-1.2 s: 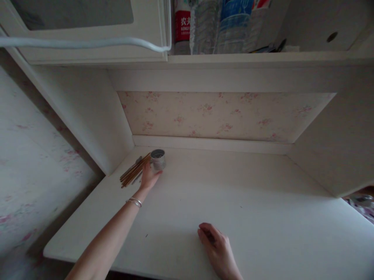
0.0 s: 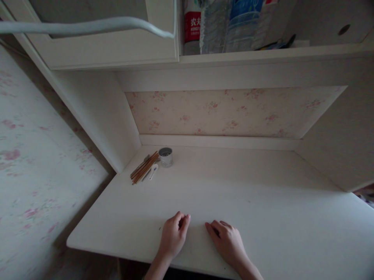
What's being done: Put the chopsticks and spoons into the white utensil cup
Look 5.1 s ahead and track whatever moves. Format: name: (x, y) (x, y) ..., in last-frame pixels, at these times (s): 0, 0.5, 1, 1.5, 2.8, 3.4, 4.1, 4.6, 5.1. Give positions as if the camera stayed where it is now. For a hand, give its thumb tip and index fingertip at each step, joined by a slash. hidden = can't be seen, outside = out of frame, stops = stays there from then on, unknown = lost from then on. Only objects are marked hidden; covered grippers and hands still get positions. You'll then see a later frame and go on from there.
perforated white utensil cup: (166, 157) (166, 157) (166, 157) (166, 157) (166, 157) (165, 157) (176, 160) (212, 180) (224, 181)
right hand: (208, 223)/(212, 236) (209, 224)/(213, 236) (209, 224)/(212, 236) (209, 224)/(212, 236) (205, 213)/(211, 229) (165, 169)/(169, 156) (179, 164)/(178, 163) (216, 185)/(214, 184) (228, 189)/(226, 184)

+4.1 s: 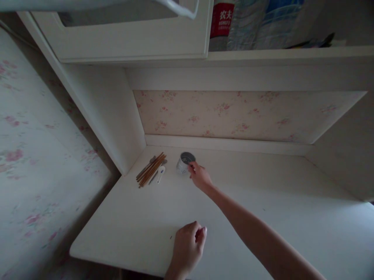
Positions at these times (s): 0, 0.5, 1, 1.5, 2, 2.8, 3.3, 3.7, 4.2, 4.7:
perforated white utensil cup: (185, 163) (225, 186) (238, 187) stops
bunch of wooden chopsticks and spoons: (151, 170) (151, 170) (151, 170) (154, 167) (155, 167) (184, 186) (216, 205) (222, 208) (225, 210) (236, 218)
white ceramic spoon: (161, 173) (161, 173) (161, 173) (160, 176) (159, 178) (192, 195) (224, 208) (229, 211) (234, 216) (234, 216)
left hand: (203, 229)/(201, 239) (205, 232)/(202, 243) (207, 233)/(204, 243) (165, 171)/(161, 168) (164, 167)/(156, 159) (188, 188)/(185, 177) (216, 208)/(210, 198) (204, 206)/(203, 206) (205, 210)/(203, 214) (207, 210)/(205, 214)
right hand: (189, 167)/(188, 166) (232, 192)/(228, 190) (244, 196)/(240, 190) (244, 232)/(240, 231) (244, 228)/(240, 230) (241, 228)/(237, 229) (241, 231)/(236, 232) stops

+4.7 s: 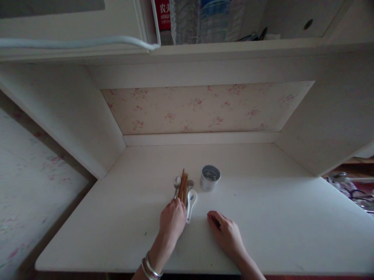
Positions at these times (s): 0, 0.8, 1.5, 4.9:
perforated white utensil cup: (210, 178) (209, 178) (209, 192) (214, 196)
brown wooden chopstick: hidden (177, 184) (207, 166) (219, 178)
left hand: (181, 203)/(181, 206) (182, 190)/(184, 192) (206, 172)/(206, 175) (215, 203)/(210, 193)
right hand: (210, 217)/(207, 219) (203, 183)/(213, 171) (203, 201)/(210, 184) (169, 200)/(172, 193)

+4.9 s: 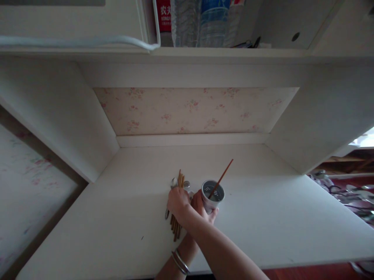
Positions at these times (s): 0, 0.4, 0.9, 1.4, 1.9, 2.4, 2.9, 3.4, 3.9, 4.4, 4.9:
brown wooden chopstick: hidden (178, 187) (176, 185) (226, 176) (230, 174) (216, 176) (220, 175) (217, 177) stops
left hand: (213, 202)/(207, 193) (208, 198)/(203, 190) (208, 196)/(203, 188) unknown
right hand: (166, 202)/(169, 195) (168, 202)/(170, 193) (171, 209)/(174, 195) (221, 186)/(221, 177) (227, 178)/(225, 179) (216, 182)/(213, 180) (219, 179)/(216, 182) (217, 181)/(213, 184) (207, 204)/(217, 184) (207, 205)/(213, 189) (208, 205)/(213, 189)

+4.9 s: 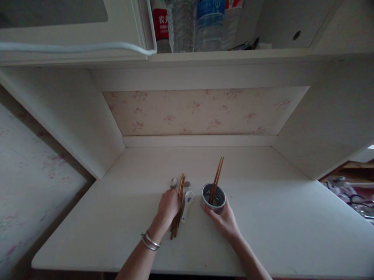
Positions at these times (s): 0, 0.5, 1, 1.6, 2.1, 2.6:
light wooden chopstick: hidden (175, 197) (201, 161) (211, 179) stops
left hand: (180, 194)/(181, 200) (178, 191)/(179, 195) (202, 163)/(203, 160) (212, 180)/(213, 182) stops

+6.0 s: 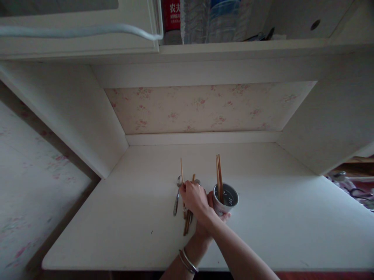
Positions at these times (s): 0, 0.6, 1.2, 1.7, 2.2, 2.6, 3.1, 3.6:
light wooden chopstick: (183, 185) (230, 171) (230, 177) (224, 179) stops
left hand: (226, 213)/(214, 195) (227, 215)/(220, 194) (230, 219)/(220, 192) (229, 219)/(221, 192) (228, 215)/(220, 194) (197, 195)/(199, 198) (193, 192)/(190, 193) unknown
right hand: (184, 186)/(184, 190) (226, 179)/(221, 181) (232, 184)/(228, 186) (230, 187)/(227, 186) (222, 211)/(225, 191) stops

